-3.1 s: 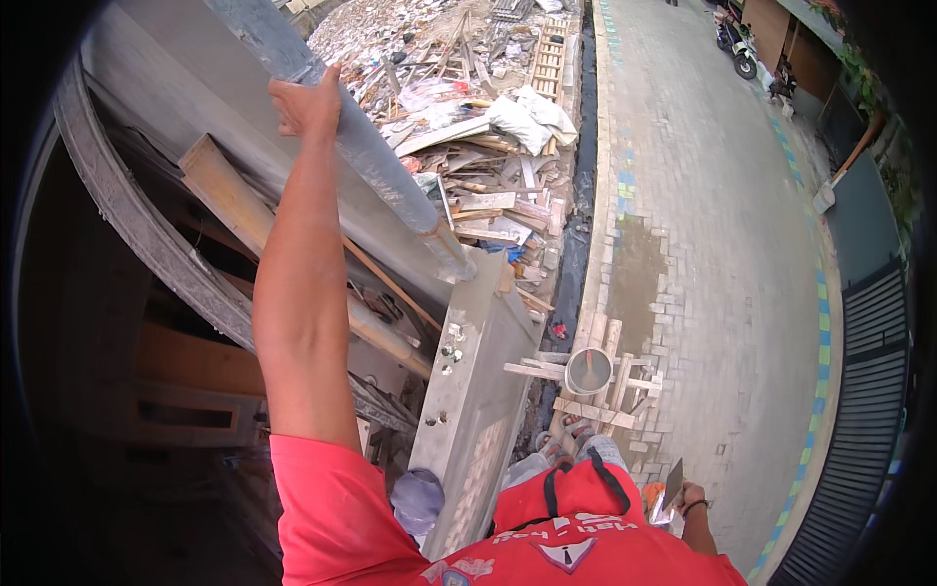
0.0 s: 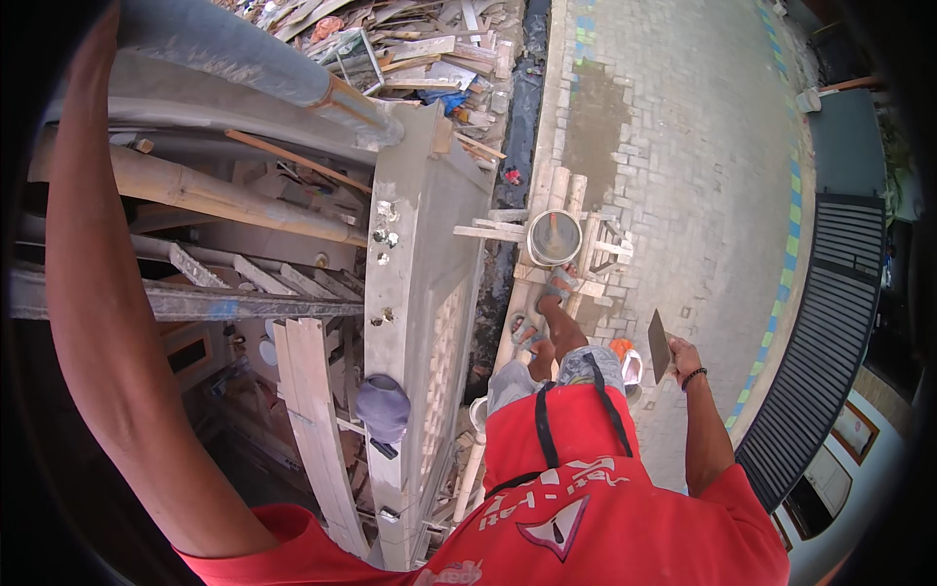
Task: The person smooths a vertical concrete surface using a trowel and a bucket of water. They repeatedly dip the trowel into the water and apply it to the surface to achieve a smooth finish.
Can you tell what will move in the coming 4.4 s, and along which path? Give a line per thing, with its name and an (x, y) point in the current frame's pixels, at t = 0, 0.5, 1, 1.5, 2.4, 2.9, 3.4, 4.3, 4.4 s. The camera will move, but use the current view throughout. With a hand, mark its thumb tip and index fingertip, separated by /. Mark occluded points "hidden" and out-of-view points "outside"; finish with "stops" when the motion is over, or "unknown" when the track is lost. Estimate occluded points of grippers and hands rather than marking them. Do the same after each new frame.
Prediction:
large rectangular trowel with wooden block handle: (659, 346) (656, 355) (662, 338) (673, 303) (663, 288) (597, 258) (530, 225) (501, 186) (497, 191)
right hand: (671, 339)/(663, 338) (669, 349)/(661, 345) (676, 331)/(667, 332) (685, 296)/(676, 295) (674, 279)/(666, 278) (605, 248)/(601, 246) (542, 221)/(540, 217) (517, 184)/(508, 181) (513, 190)/(500, 187)

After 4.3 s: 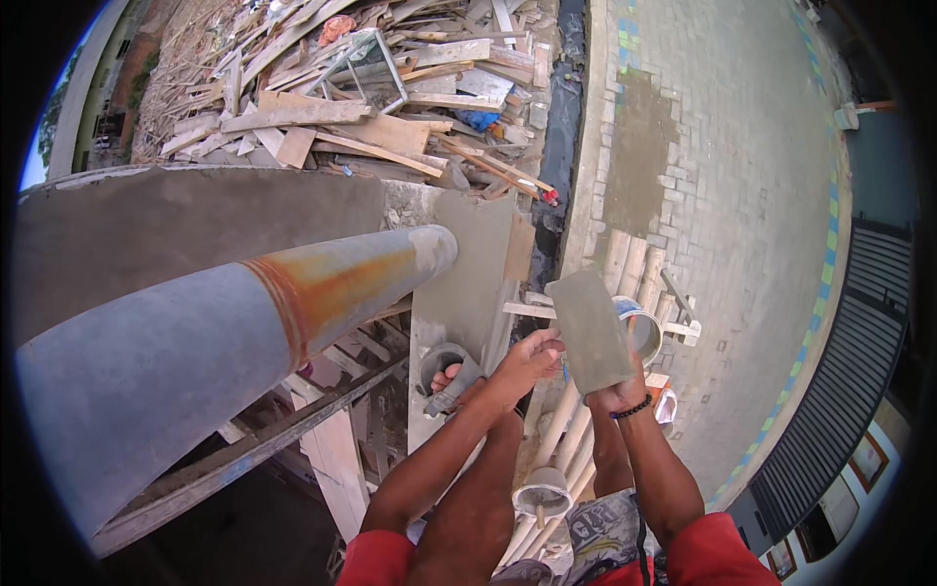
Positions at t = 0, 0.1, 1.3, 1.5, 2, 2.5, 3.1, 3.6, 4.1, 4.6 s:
large rectangular trowel with wooden block handle: (590, 331) (585, 342) (518, 405) (518, 404) (517, 404) (515, 402) (511, 399) stops
left hand: (559, 352)/(560, 335) (557, 349)/(560, 330) (496, 420)/(501, 385) (495, 421)/(498, 385) (495, 421)/(499, 387) (491, 422)/(489, 377) (484, 420)/(487, 377) stops
right hand: (615, 335)/(598, 320) (608, 344)/(587, 329) (512, 252)/(517, 239) (512, 249)/(518, 237) (511, 251)/(518, 238) (510, 252)/(519, 238) (511, 252)/(519, 237) (513, 252)/(520, 240) (515, 254)/(526, 240) (518, 253)/(531, 241)

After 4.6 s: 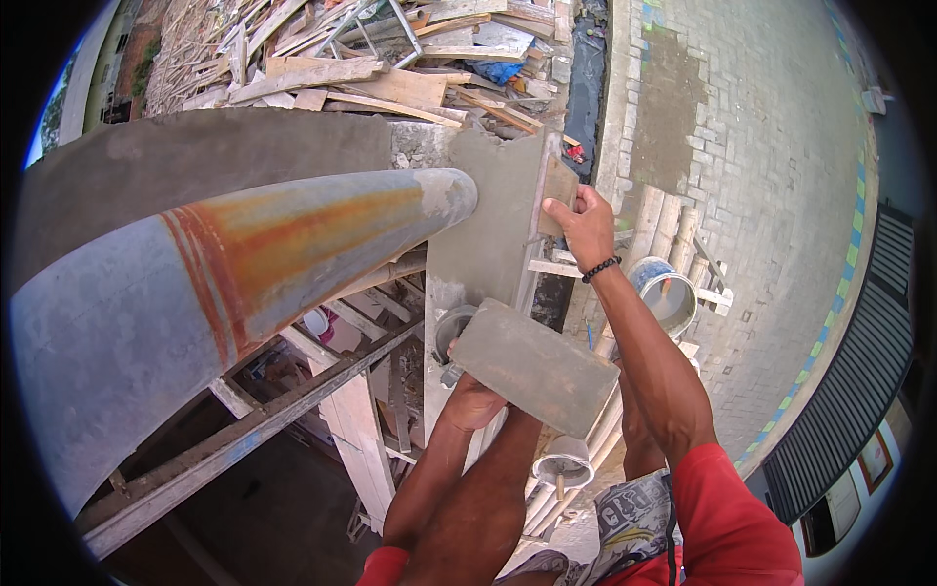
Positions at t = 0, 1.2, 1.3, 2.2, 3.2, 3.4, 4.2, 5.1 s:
large rectangular trowel with wooden block handle: (534, 369) (528, 369) (526, 370) (529, 376) (557, 371) (555, 364) (594, 409) (604, 389)
narrow wooden float: (556, 196) (543, 216) (540, 233) (583, 296) (625, 359) (637, 360) (695, 247) (661, 235)
left hand: (505, 389)/(507, 342) (498, 392)/(502, 346) (495, 395)/(498, 347) (501, 393)/(508, 348) (540, 381)/(544, 345) (540, 377)/(542, 344) (583, 436)/(580, 389) (595, 404)/(586, 383)
right hand: (548, 204)/(562, 191) (538, 224)/(544, 213) (540, 244)/(546, 232) (607, 299)/(590, 293) (650, 364)/(637, 359) (659, 367)/(647, 360) (709, 267)/(713, 251) (676, 237)/(673, 229)

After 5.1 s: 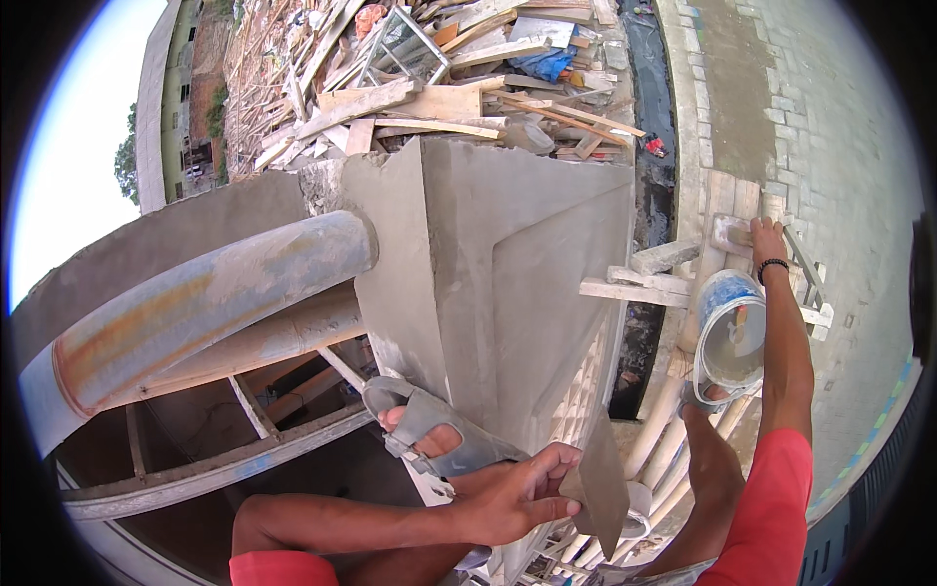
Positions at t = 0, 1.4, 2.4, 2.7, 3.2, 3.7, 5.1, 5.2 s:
large rectangular trowel with wooden block handle: (597, 486) (745, 375) (575, 337) (484, 278) (508, 276) (478, 240) (514, 232) (531, 264)
left hand: (573, 508)/(577, 473) (414, 501)/(421, 446) (80, 410)/(89, 364) (71, 405)/(83, 354) (74, 405)/(84, 355) (70, 402)/(84, 351) stops
right hand: (760, 239)/(755, 227) (748, 376)/(761, 367) (570, 357)/(584, 315) (500, 311)/(516, 259) (513, 302)/(539, 259) (481, 269)/(519, 229) (515, 239)/(533, 223) (533, 250)/(546, 240)

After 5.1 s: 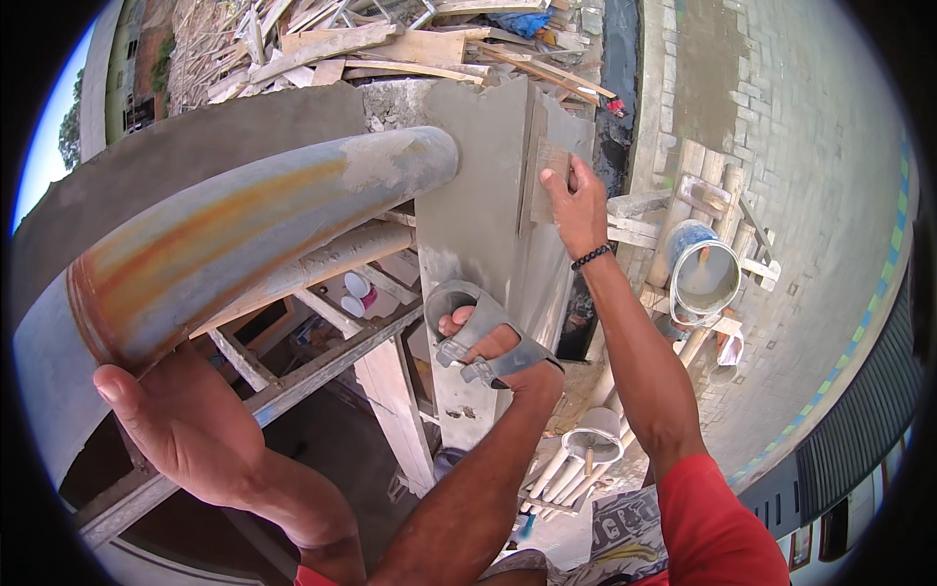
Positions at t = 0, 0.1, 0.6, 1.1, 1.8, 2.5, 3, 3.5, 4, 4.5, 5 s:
large rectangular trowel with wooden block handle: (543, 168) (553, 196) (548, 177) (520, 178) (544, 260) (548, 243) (598, 236) (544, 164) (532, 146) (565, 113) (549, 197)
left hand: (92, 383)/(99, 300) (91, 384)/(99, 299) (94, 389)/(97, 307) (91, 386)/(97, 302) (90, 383)/(94, 299) (87, 390)/(90, 302) (101, 390)/(101, 304) (107, 375)/(111, 295) (111, 392)/(110, 303) (107, 388)/(106, 303) (106, 383)/(99, 301)
right hand: (548, 174)/(556, 163) (560, 184)/(564, 178) (553, 182)/(558, 172) (534, 178)/(541, 170) (556, 267)/(569, 236) (555, 240)/(565, 218) (600, 248)/(614, 219) (590, 183)/(560, 135) (578, 157)/(540, 117) (592, 108)/(580, 60) (586, 217)/(580, 161)

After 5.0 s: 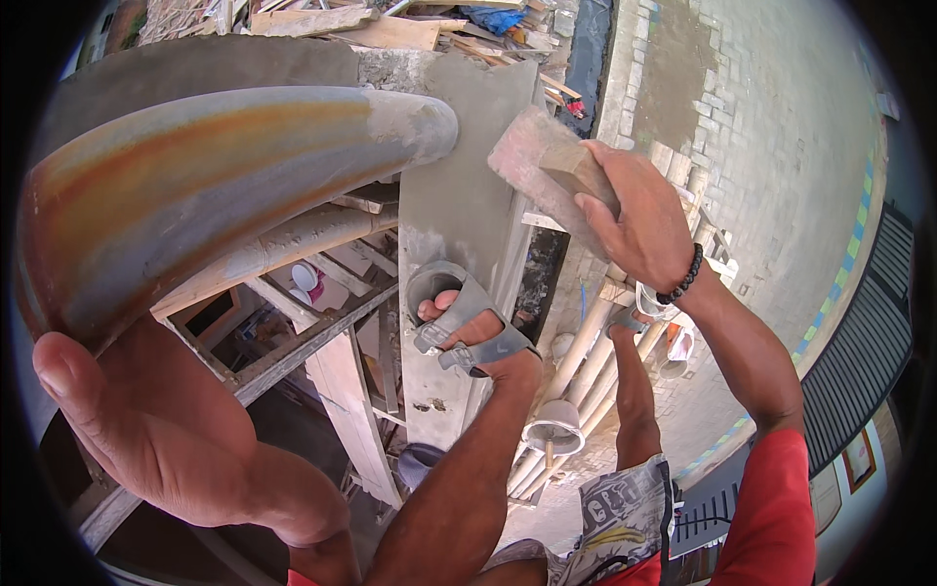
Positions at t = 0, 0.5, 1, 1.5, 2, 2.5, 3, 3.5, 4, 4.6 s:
large rectangular trowel with wooden block handle: (556, 176) (544, 146) (543, 197) (562, 109) (554, 107) (541, 121) (555, 137) (527, 157) (602, 316) (668, 305)
right hand: (590, 199)/(591, 145) (538, 155)/(546, 140) (547, 193)/(550, 184) (588, 129)/(587, 86) (588, 134)/(575, 86) (576, 145)/(562, 96) (570, 139)/(577, 120) (538, 161)/(543, 149) (619, 311)/(611, 303) (680, 303)/(680, 301)

